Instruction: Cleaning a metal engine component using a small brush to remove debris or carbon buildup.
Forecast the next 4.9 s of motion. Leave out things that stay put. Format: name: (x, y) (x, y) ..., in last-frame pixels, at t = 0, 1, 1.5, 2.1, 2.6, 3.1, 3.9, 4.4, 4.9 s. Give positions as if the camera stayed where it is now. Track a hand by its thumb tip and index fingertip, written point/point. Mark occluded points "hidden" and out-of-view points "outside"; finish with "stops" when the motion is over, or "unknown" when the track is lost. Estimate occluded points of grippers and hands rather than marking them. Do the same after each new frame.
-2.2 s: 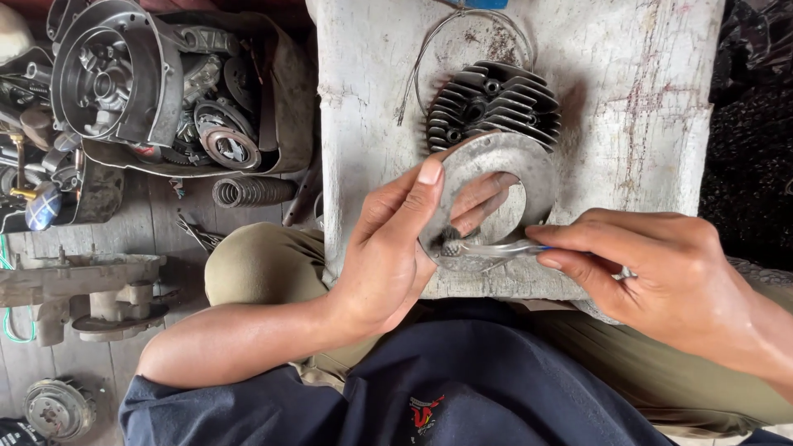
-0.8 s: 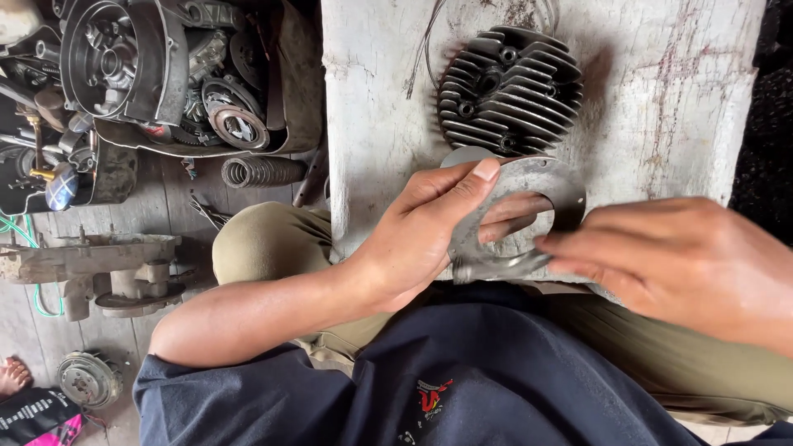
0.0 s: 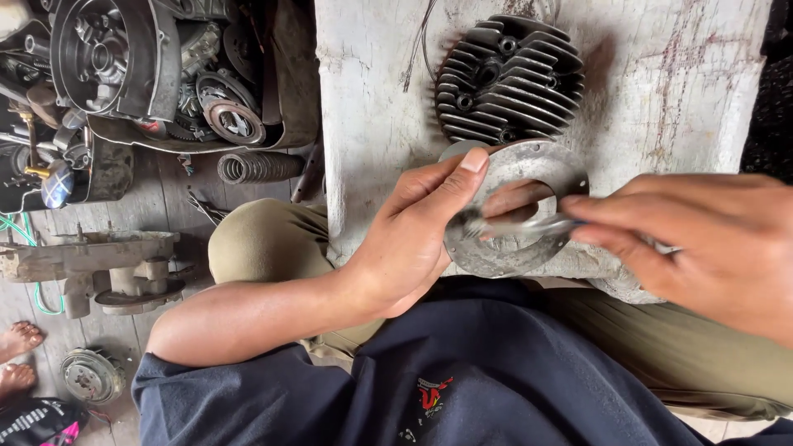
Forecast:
flat grey metal ring plate: (517, 208) (513, 218) (518, 216) (519, 220) (523, 221) (514, 201) (487, 172) (503, 197) (479, 159)
clear and blue toothbrush: (564, 224) (564, 210) (554, 218) (574, 203) (599, 184) (600, 181) (662, 151) (584, 176) (540, 233)
left hand: (476, 157)/(453, 206) (489, 156)/(529, 186) (485, 144)/(510, 204) (493, 145)/(485, 223) (496, 146)/(547, 167) (475, 131)/(511, 146) (429, 115)/(511, 77) (465, 135)/(540, 109) (412, 110)/(483, 60)
right hand: (579, 238)/(570, 205) (585, 226)/(572, 195) (583, 227)/(557, 225) (589, 216)/(582, 191) (607, 198)/(609, 169) (603, 201)/(604, 168) (671, 166)/(669, 144) (598, 188)/(593, 166) (549, 248)/(545, 229)

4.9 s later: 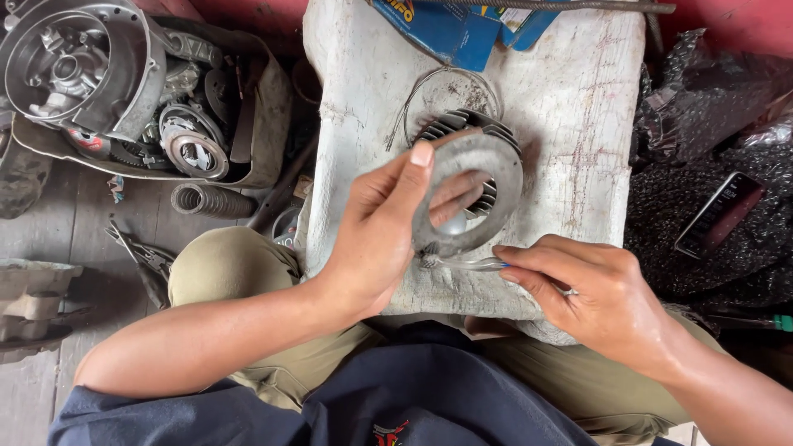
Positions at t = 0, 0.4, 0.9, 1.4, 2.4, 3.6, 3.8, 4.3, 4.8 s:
flat grey metal ring plate: (465, 196) (454, 173) (474, 214) (478, 225) (465, 180) (459, 192) (460, 188) (463, 196) (463, 196)
clear and blue toothbrush: (498, 263) (559, 226) (563, 207) (500, 241) (504, 255) (542, 255) (575, 230) (535, 265) (514, 267)
left hand: (426, 152)/(469, 130) (398, 134)/(449, 134) (445, 170)/(486, 158) (449, 172)/(480, 211) (399, 143)/(446, 125) (400, 147)/(445, 155) (401, 146)/(448, 130) (405, 154)/(418, 187) (413, 160)/(422, 201)
right hand: (505, 275)/(502, 260) (569, 235)/(563, 219) (570, 218)/(566, 196) (509, 255)/(503, 236) (517, 268)/(509, 247) (554, 263)/(555, 251) (583, 235)/(584, 224) (548, 276)/(549, 258) (527, 279)/(524, 264)

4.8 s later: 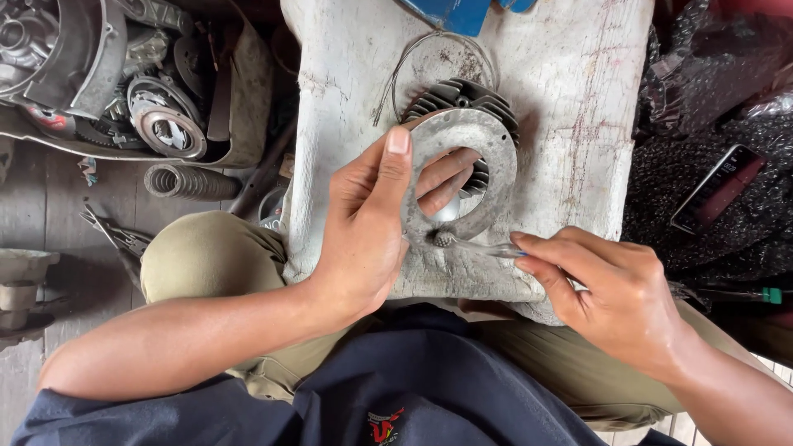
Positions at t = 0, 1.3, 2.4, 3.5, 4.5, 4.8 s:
flat grey metal ring plate: (457, 177) (446, 155) (468, 193) (481, 212) (476, 234) (476, 233)
clear and blue toothbrush: (512, 251) (568, 210) (520, 258) (510, 235) (513, 237) (500, 257)
left hand: (400, 136)/(412, 183) (373, 115)/(428, 110) (410, 147)/(423, 183) (433, 154)/(426, 208) (445, 167)/(437, 183) (449, 169)/(451, 178)
right hand: (525, 263)/(522, 248) (575, 214)/(578, 204) (534, 268)/(533, 252) (522, 251)/(521, 226) (515, 258)/(508, 237) (512, 274)/(499, 254)

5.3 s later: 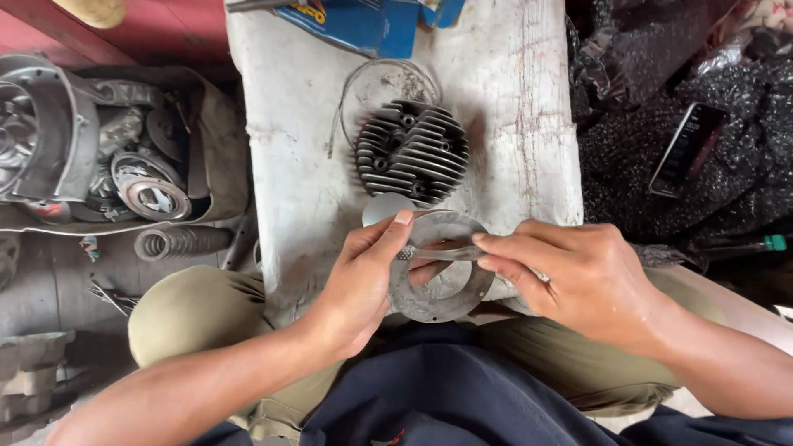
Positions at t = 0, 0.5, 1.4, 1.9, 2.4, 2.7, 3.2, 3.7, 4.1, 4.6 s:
clear and blue toothbrush: (473, 253) (466, 261) (471, 258) (463, 276) (457, 291) (458, 293) (462, 291) (464, 284) (462, 308) (471, 298)
left hand: (405, 212)/(438, 239) (405, 214)/(447, 228) (405, 219)/(440, 243) (409, 219)/(449, 238) (416, 223)/(455, 240) (419, 227)/(445, 265) (421, 227)/(460, 244) (423, 226)/(459, 249) (419, 223)/(443, 267) (413, 216)/(425, 262)
right hand: (490, 265)/(482, 243) (474, 278)/(472, 259) (482, 276)/(474, 254) (478, 285)/(466, 279) (475, 303)/(463, 289) (473, 307)/(460, 287) (477, 305)/(465, 288) (480, 300)/(465, 281) (477, 316)/(466, 298) (488, 307)/(475, 280)

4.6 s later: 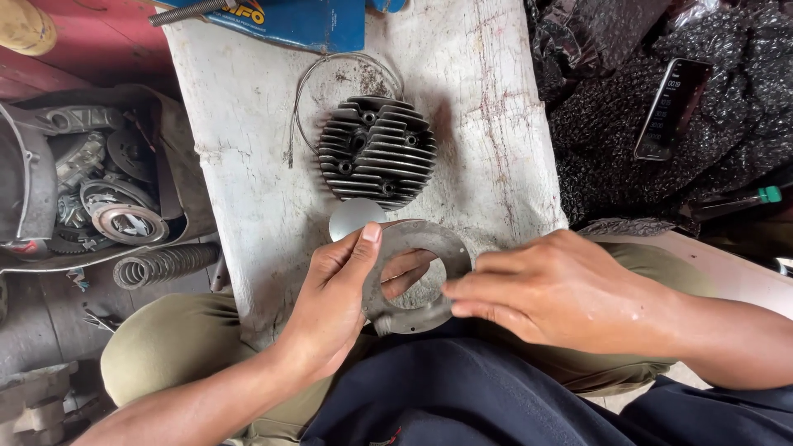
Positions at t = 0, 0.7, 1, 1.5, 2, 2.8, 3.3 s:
flat grey metal ring plate: (416, 276) (372, 228) (395, 246) (371, 231) (343, 224) (351, 222) (349, 228)
clear and blue toothbrush: (444, 305) (498, 227) (483, 216) (482, 213) (450, 271) (482, 239) (437, 271)
left hand: (375, 225)/(393, 271) (301, 197)/(354, 187) (340, 209)/(328, 263) (303, 200)/(351, 195) (255, 202)/(289, 201) (274, 195)/(300, 232) (270, 205)/(314, 183)
right hand: (461, 313)/(447, 285) (514, 239)/(507, 220) (496, 230)/(492, 207) (496, 228)/(491, 203) (463, 279)/(466, 267) (494, 249)/(490, 229) (449, 275)/(455, 268)

